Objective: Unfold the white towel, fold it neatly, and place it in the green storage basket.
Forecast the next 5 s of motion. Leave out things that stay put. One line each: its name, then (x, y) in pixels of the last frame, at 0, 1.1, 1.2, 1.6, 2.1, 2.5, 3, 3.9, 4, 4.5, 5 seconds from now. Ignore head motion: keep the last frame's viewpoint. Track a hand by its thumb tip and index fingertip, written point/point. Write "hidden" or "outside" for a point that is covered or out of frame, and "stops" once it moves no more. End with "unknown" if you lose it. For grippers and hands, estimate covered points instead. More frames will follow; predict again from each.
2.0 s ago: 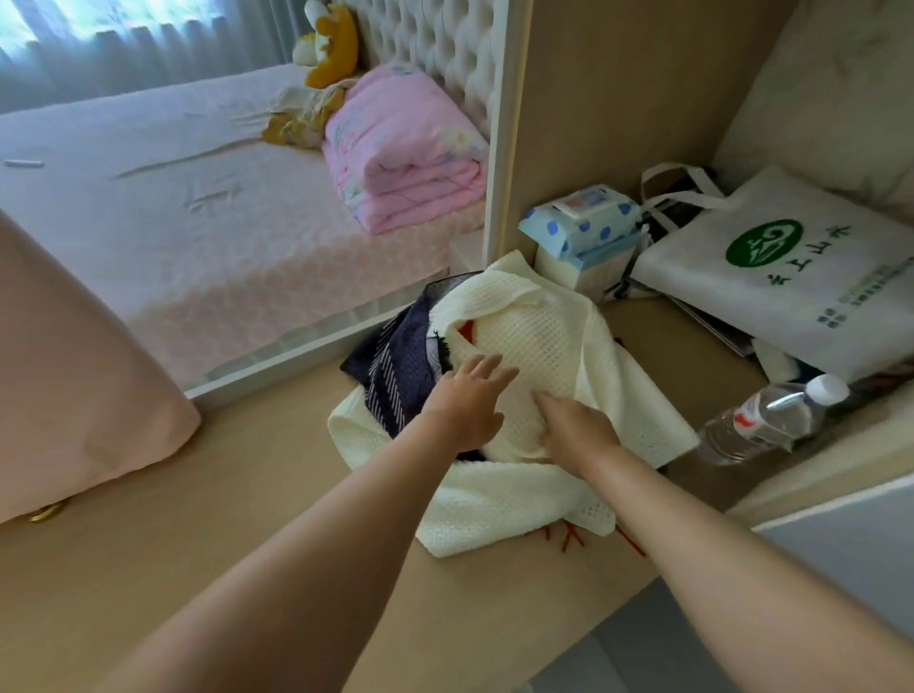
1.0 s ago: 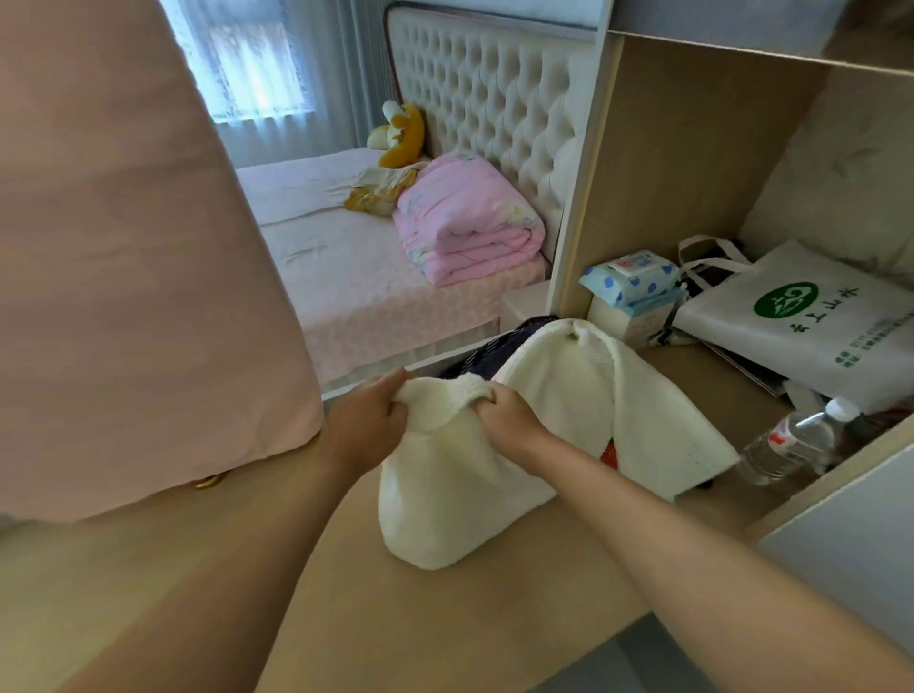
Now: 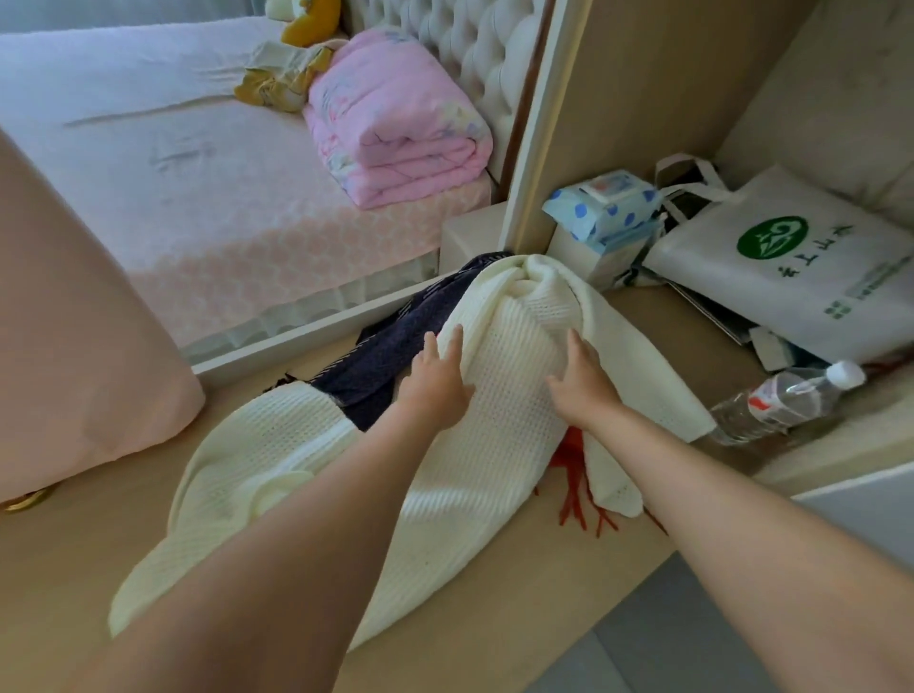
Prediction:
white knitted towel: (464, 450) (331, 532) (276, 569) (318, 561) (280, 559) (209, 618) (189, 589) stops
navy patterned scarf: (393, 350) (393, 350) (393, 350) (393, 350) (393, 350) (393, 350) (393, 350) (440, 322) (438, 319) (470, 314) (481, 339)
red fringed scarf: (571, 464) (571, 464) (571, 464) (571, 464) (571, 464) (571, 464) (571, 464) (541, 341) (543, 346) (577, 329) (557, 336)
black and white cloth: hidden (654, 405) (654, 405) (654, 405) (654, 405) (654, 405) (654, 405) (654, 405) (648, 398) (667, 348) (664, 348)
left hand: (469, 388)/(458, 324) (185, 429)/(211, 433) (113, 471)/(139, 470) (174, 502)/(201, 492) (206, 511)/(210, 529) (198, 565)/(218, 513) (245, 457)/(254, 428) (445, 391)/(454, 368) (450, 407)/(455, 363) (502, 398)/(503, 348) (400, 399)/(411, 385)
right hand: (549, 374)/(573, 329) (345, 418)/(331, 396) (260, 461)/(251, 423) (359, 551)/(340, 470) (302, 540)/(306, 554) (274, 518)/(269, 498) (315, 433)/(299, 397) (487, 407)/(504, 396) (481, 440)/(485, 388) (539, 391)/(521, 353) (436, 410)/(432, 401)

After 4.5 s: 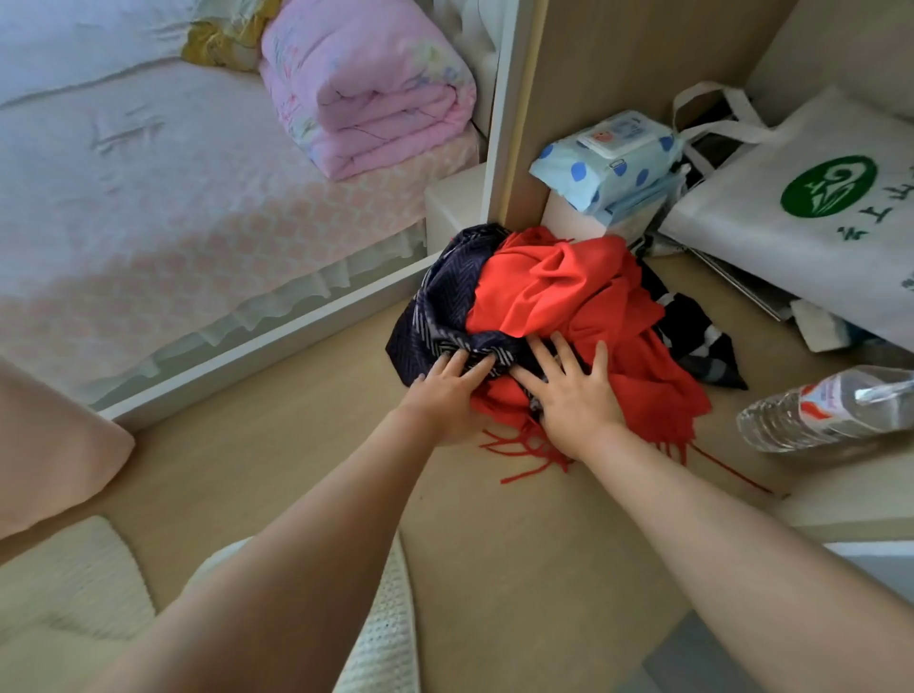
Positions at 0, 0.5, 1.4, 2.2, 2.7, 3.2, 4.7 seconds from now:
white knitted towel: (129, 614) (129, 614) outside (183, 615) (167, 633) (181, 640) outside
navy patterned scarf: (446, 314) (463, 344) stops
red fringed scarf: (578, 329) (555, 333) stops
left hand: (490, 417)/(489, 353) (356, 441)/(370, 420) outside/(26, 610) outside outside outside outside
right hand: (535, 403)/(511, 357) (399, 458)/(393, 445) (268, 555)/(274, 545) outside outside/(129, 637) outside outside

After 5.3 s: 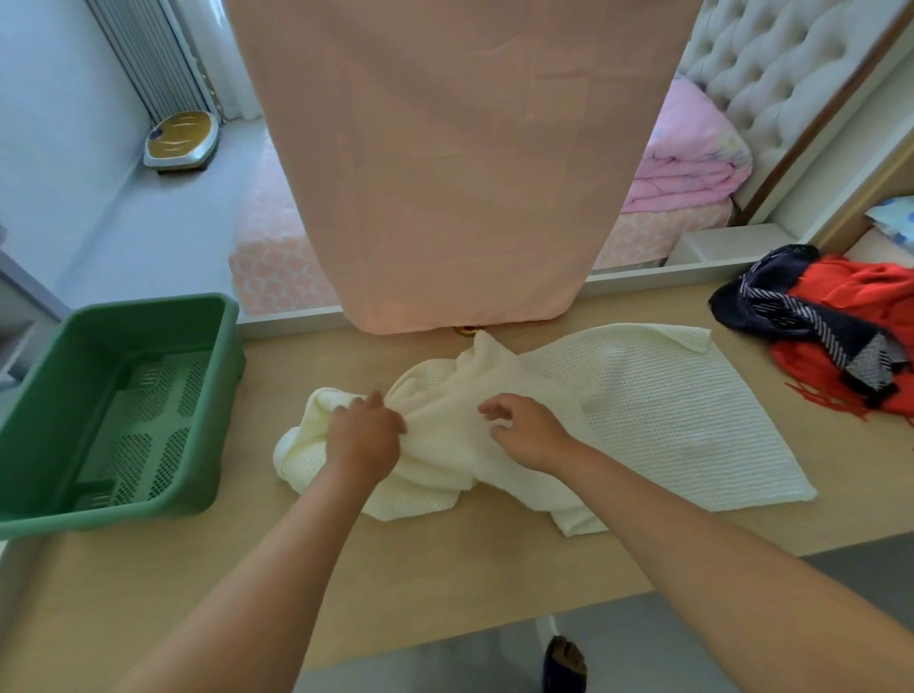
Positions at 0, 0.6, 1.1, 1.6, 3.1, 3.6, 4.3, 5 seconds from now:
white knitted towel: (550, 421) (518, 440) (517, 465) (541, 457) (532, 434) (592, 432) (618, 399) (604, 409)
left hand: (384, 424)/(399, 421) (441, 499)/(468, 485) (438, 478)/(426, 497) (469, 394)/(460, 387) (550, 370)/(547, 336) (672, 381)/(658, 360) (680, 386)/(658, 355) (661, 403)/(644, 366)
right hand: (494, 429)/(479, 410) (537, 463)/(515, 449) (575, 448)/(584, 449) (554, 398)/(558, 373) (602, 375)/(600, 350) (716, 381)/(723, 369) (716, 349)/(715, 324) (702, 385)/(690, 354)

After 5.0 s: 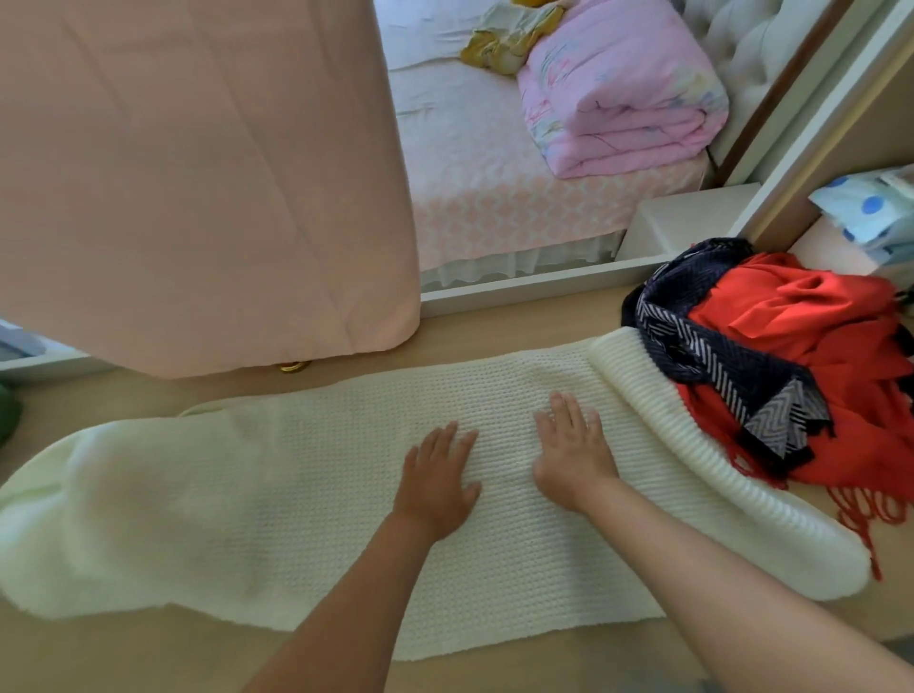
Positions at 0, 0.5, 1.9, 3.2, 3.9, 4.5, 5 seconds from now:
white knitted towel: (393, 493) (385, 501) (265, 523) (331, 499) (292, 526) (270, 492) (216, 527)
left hand: (481, 478)/(471, 424) (162, 560)/(179, 536) (31, 538)/(38, 509) (66, 576)/(113, 510) outside (72, 612)/(113, 536) outside
right hand: (542, 450)/(541, 402) (257, 532)/(258, 499) (124, 530)/(113, 510) (217, 486)/(213, 474) (198, 433)/(218, 448) (163, 553)/(175, 503) (103, 600)/(131, 575)

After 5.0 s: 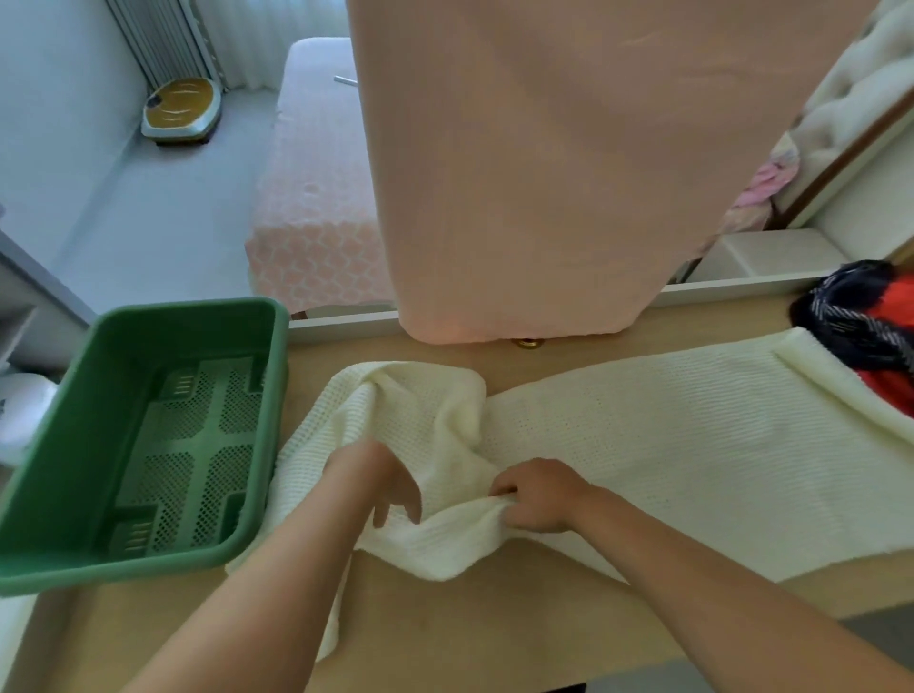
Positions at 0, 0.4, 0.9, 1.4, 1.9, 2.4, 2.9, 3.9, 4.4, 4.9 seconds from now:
white knitted towel: (571, 457) (570, 482) (542, 473) (547, 473) (562, 469) (536, 482) (554, 491) (693, 463) (653, 460) (665, 454)
left hand: (410, 517)/(379, 521) (456, 418)/(455, 387) (418, 406)/(392, 397) (472, 458)/(450, 413) (443, 493)/(437, 443) (315, 552)/(316, 481) (376, 529)/(380, 523) (561, 449)/(574, 410) (441, 456)/(427, 429) (478, 408)/(481, 373)
right hand: (501, 513)/(491, 499) (537, 431)/(521, 404) (535, 405)/(541, 369) (528, 426)/(531, 387) (551, 492)/(528, 442) (382, 575)/(372, 479) (406, 567)/(402, 490) (568, 459)/(566, 385) (499, 452)/(497, 402) (599, 388)/(595, 382)

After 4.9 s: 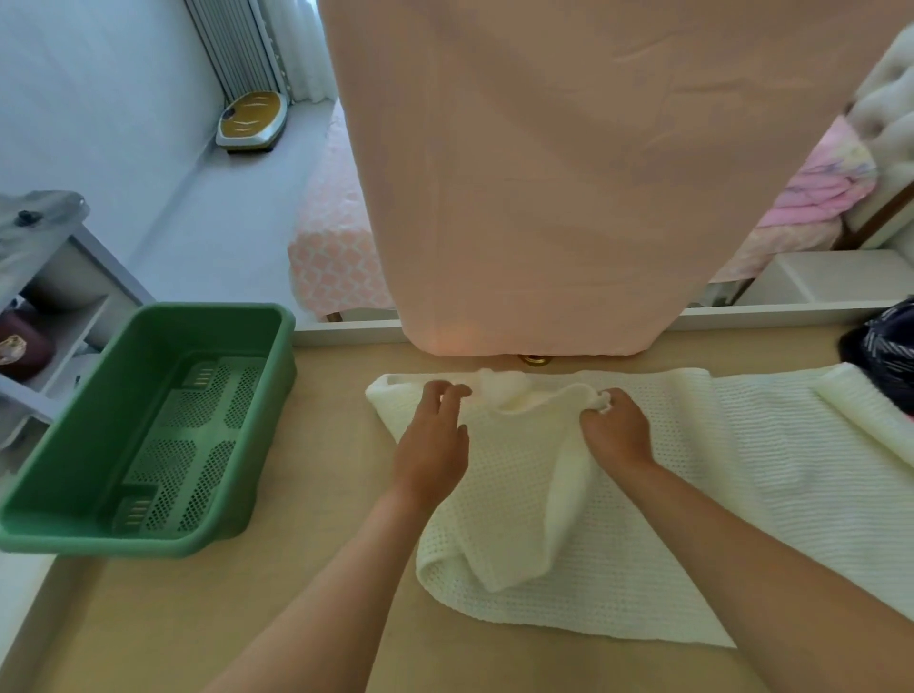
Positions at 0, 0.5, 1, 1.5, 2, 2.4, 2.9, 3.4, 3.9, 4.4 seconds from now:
white knitted towel: (650, 493) (679, 498) (671, 501) (593, 539) (575, 522) (572, 513) (578, 518) (573, 513) (570, 500) (593, 516)
left hand: (458, 426)/(465, 391) (478, 561)/(487, 508) (396, 521)/(419, 514) (340, 614)/(334, 610) (391, 429)/(406, 394) (412, 454)/(415, 450) (397, 440)/(401, 436) (395, 415)/(401, 411) (404, 412)/(403, 389) (449, 521)/(444, 508)
right hand: (590, 415)/(587, 408) (560, 536)/(545, 478) (535, 528)/(525, 515) (451, 591)/(465, 595) (530, 416)/(507, 387) (518, 465)/(527, 459) (528, 453)/(516, 450) (542, 420)/(540, 418) (558, 404)/(540, 363) (548, 533)/(507, 513)

